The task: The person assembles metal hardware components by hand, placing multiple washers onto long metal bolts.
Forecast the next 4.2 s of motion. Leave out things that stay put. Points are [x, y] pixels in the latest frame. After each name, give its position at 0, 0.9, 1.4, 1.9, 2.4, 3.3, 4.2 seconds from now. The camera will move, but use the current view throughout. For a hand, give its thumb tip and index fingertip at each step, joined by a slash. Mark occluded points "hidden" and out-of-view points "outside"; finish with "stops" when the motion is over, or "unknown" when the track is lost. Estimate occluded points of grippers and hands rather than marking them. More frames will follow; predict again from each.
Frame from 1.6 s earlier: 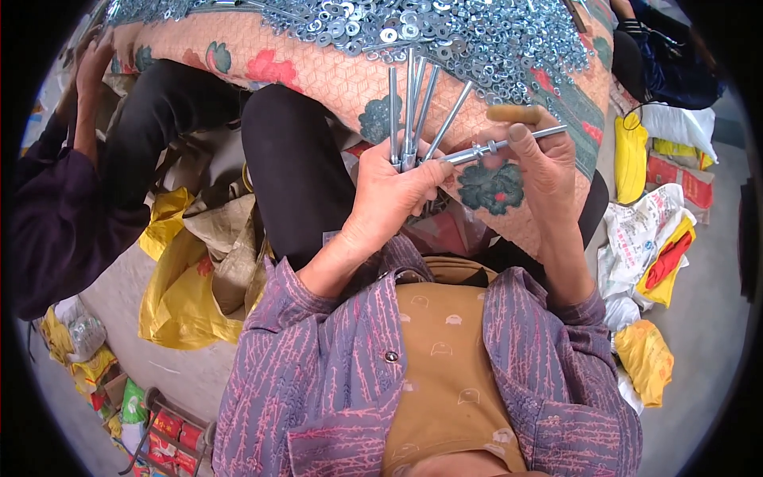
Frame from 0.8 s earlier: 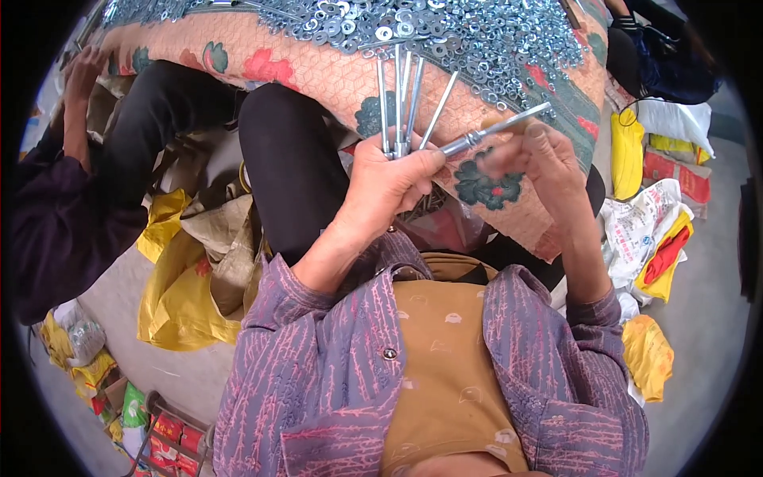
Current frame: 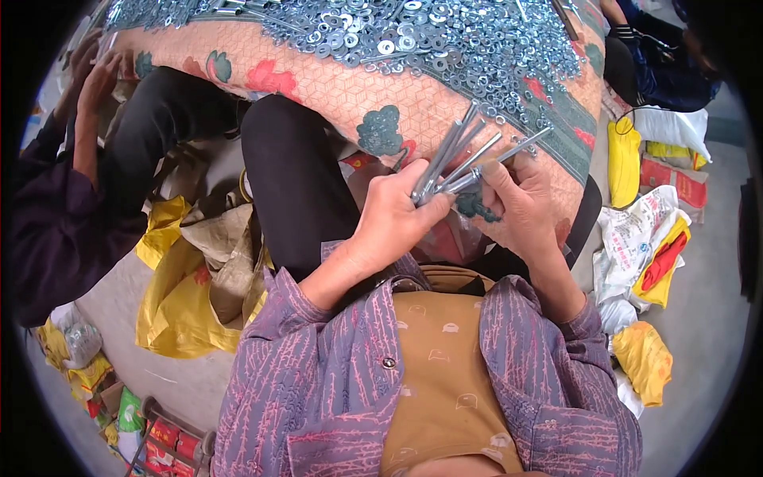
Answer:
bunch of long metal bolts: [441, 161] [413, 147] [418, 151] [398, 135] [408, 136] [419, 156] [421, 150]
long metal bolt: [491, 166] [443, 201] hidden hidden hidden hidden hidden
long metal bolt: hidden hidden hidden [429, 123] [446, 134] [467, 164] [464, 165]
left hand: [446, 196]/[439, 187] [435, 186]/[436, 187] [437, 170]/[448, 157] [422, 167]/[423, 158] [429, 168]/[429, 167] [443, 192]/[441, 185] [442, 191]/[438, 187]
right hand: [485, 168]/[482, 177] [487, 183]/[475, 172] [495, 110]/[491, 98] [516, 120]/[513, 113] [494, 119]/[497, 113] [498, 143]/[478, 139] [499, 138]/[488, 125]

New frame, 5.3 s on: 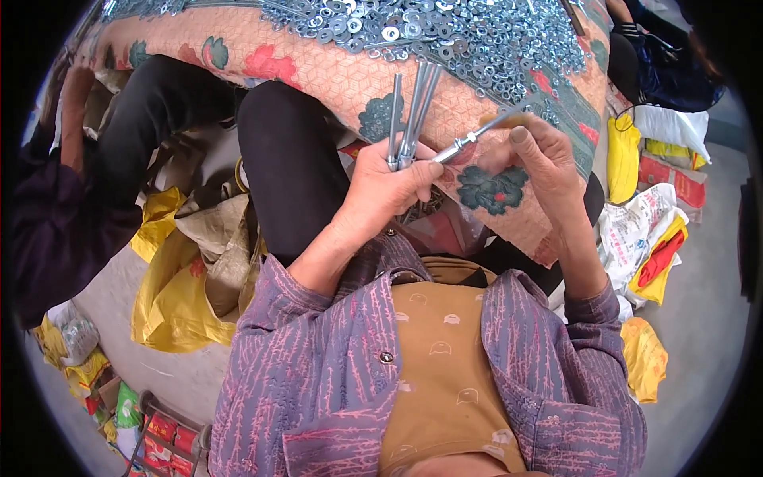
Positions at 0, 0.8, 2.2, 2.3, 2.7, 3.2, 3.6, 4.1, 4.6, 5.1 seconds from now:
bunch of long metal bolts: [409, 122] [415, 122] [422, 131] [413, 131] [404, 125] [420, 138] [418, 138] [402, 123] [411, 127] [413, 127]
long metal bolt: hidden hidden [446, 122] [446, 123] [456, 128] [473, 153] [477, 156] [461, 132] [467, 141] [469, 141]
left hand: [444, 168]/[440, 165] [449, 174]/[445, 169] [441, 169]/[442, 147] [438, 165]/[438, 141] [431, 158]/[430, 157] [444, 175]/[438, 174] [444, 181]/[439, 181] [434, 160]/[427, 162] [441, 164]/[434, 167] [442, 168]/[434, 167]
right hand: [514, 131]/[491, 121] [531, 126]/[489, 119] [509, 109]/[514, 101] [511, 104]/[514, 96] [494, 97]/[488, 89] [514, 114]/[502, 119] [518, 136]/[517, 115] [540, 90]/[542, 82] [552, 70]/[554, 63] [561, 72]/[560, 64]

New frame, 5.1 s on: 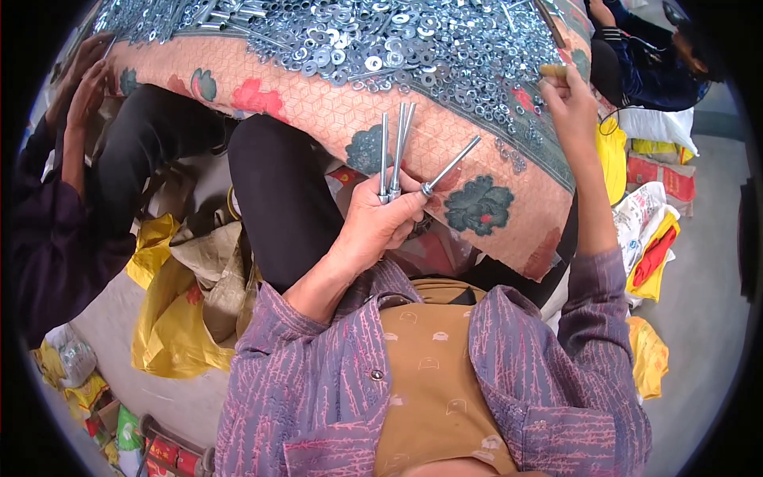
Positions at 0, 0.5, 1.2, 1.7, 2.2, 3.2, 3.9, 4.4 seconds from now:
bunch of long metal bolts: [393, 157] [397, 160] [398, 163] [390, 157] [389, 156] [419, 178] [391, 152] [374, 151]
long metal bolt: [449, 167] [456, 175] [462, 184] [471, 174] [472, 169] [470, 177] hidden hidden
left hand: [424, 196]/[417, 195] [425, 200]/[424, 201] [425, 206]/[427, 209] [423, 197]/[422, 198] [422, 197]/[419, 192] [420, 205]/[412, 196] [402, 178]/[422, 181] [402, 181]/[408, 172]
right hand: [539, 86]/[537, 77] [497, 140]/[494, 132] [462, 187]/[453, 171] [470, 169]/[464, 145] [496, 155]/[474, 136] [451, 181]/[444, 184] [474, 129]/[474, 111] [475, 130]/[476, 124]

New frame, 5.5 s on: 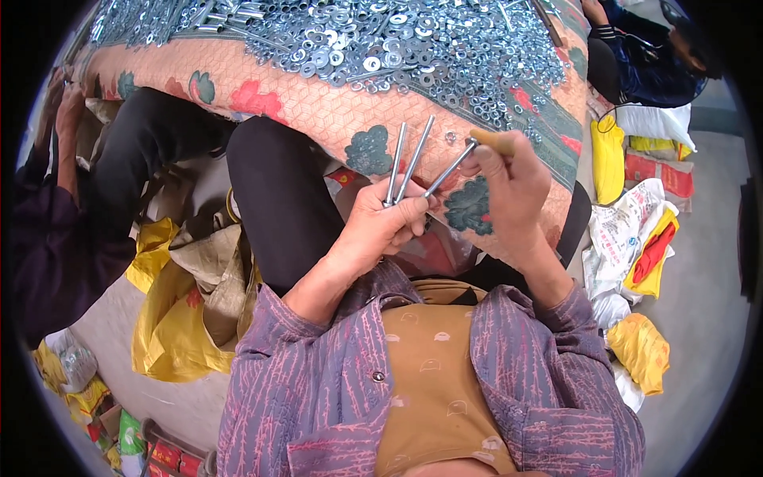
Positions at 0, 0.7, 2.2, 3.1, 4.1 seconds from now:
bunch of long metal bolts: [404, 167] [400, 165] [385, 156] [388, 154] [381, 150]
long metal bolt: [448, 172] [452, 168] [463, 162] [457, 171] hidden
left hand: [425, 202]/[428, 202] [425, 200]/[429, 197] [420, 185]/[421, 184] [415, 189]/[416, 192] [398, 177]/[415, 171]
right hand: [480, 146]/[479, 138] [527, 92]/[532, 87] [486, 159]/[474, 139] [513, 137]/[469, 137] [466, 105]/[470, 93]

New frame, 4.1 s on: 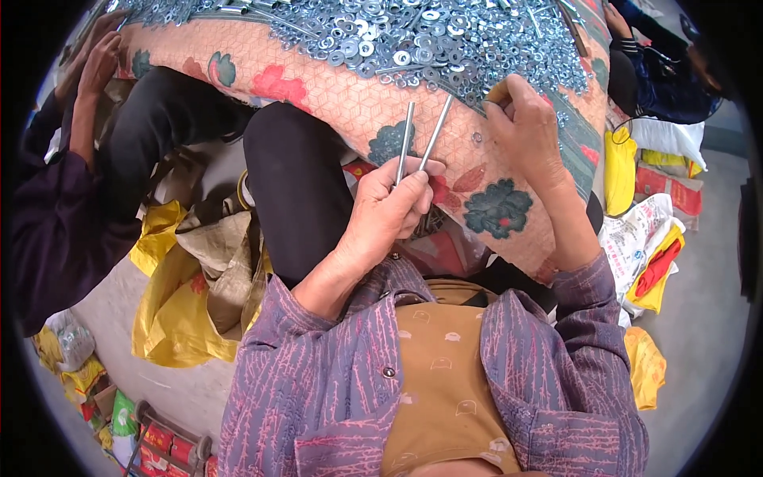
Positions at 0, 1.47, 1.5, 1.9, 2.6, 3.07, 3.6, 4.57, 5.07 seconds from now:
bunch of long metal bolts: [405, 145] [435, 170] [432, 168] [435, 165] [441, 174] [436, 173] [432, 164] [431, 160] [423, 150]
long metal bolt: [435, 135] [478, 177] [477, 174] [479, 172] [482, 192] [478, 198] [488, 189] [498, 179] [493, 170]
left hand: [422, 174]/[438, 169] [447, 200]/[456, 202] [446, 200]/[455, 200] [449, 199]/[457, 196] [454, 208]/[456, 216] [451, 214]/[453, 223] [458, 202]/[460, 203] [448, 193]/[448, 193] [437, 188]/[436, 189]
right hand: [491, 107]/[496, 95] [532, 158]/[537, 139] [545, 150]/[549, 133] [571, 119]/[571, 109] [522, 165]/[529, 155] [509, 178]/[520, 162] [483, 195]/[479, 172] [530, 166]/[501, 156] [531, 165]/[489, 157]

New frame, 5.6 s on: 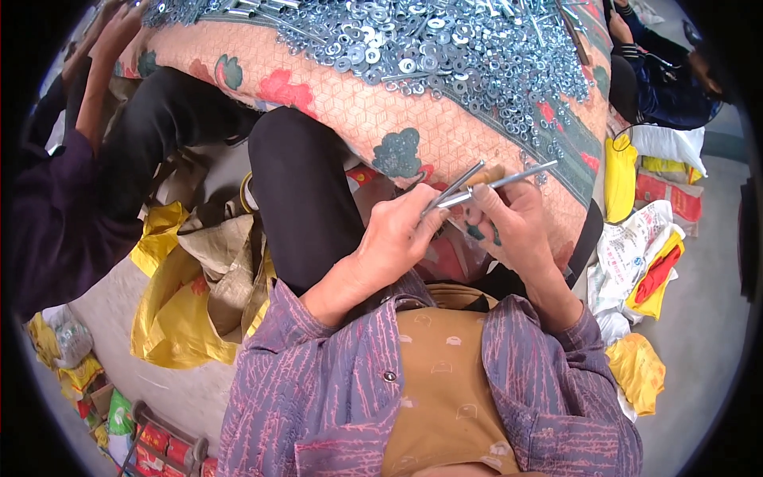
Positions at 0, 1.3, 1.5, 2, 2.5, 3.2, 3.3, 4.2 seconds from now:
long metal bolt: hidden [432, 145] [441, 154] [456, 167] [462, 172] [479, 186] [473, 189] [492, 193]
left hand: [445, 213]/[437, 201] [418, 174]/[438, 182] [424, 177]/[441, 183] [438, 191]/[444, 189] [438, 193]/[445, 194] [454, 200]/[456, 210] [452, 205]/[457, 213] [458, 217]/[463, 232]
right hand: [479, 188]/[469, 187] [490, 134]/[492, 127] [469, 128]/[474, 125] [490, 132]/[489, 137] [512, 152]/[510, 136] [515, 157]/[511, 150] [497, 176]/[496, 164] [494, 204]/[483, 186]

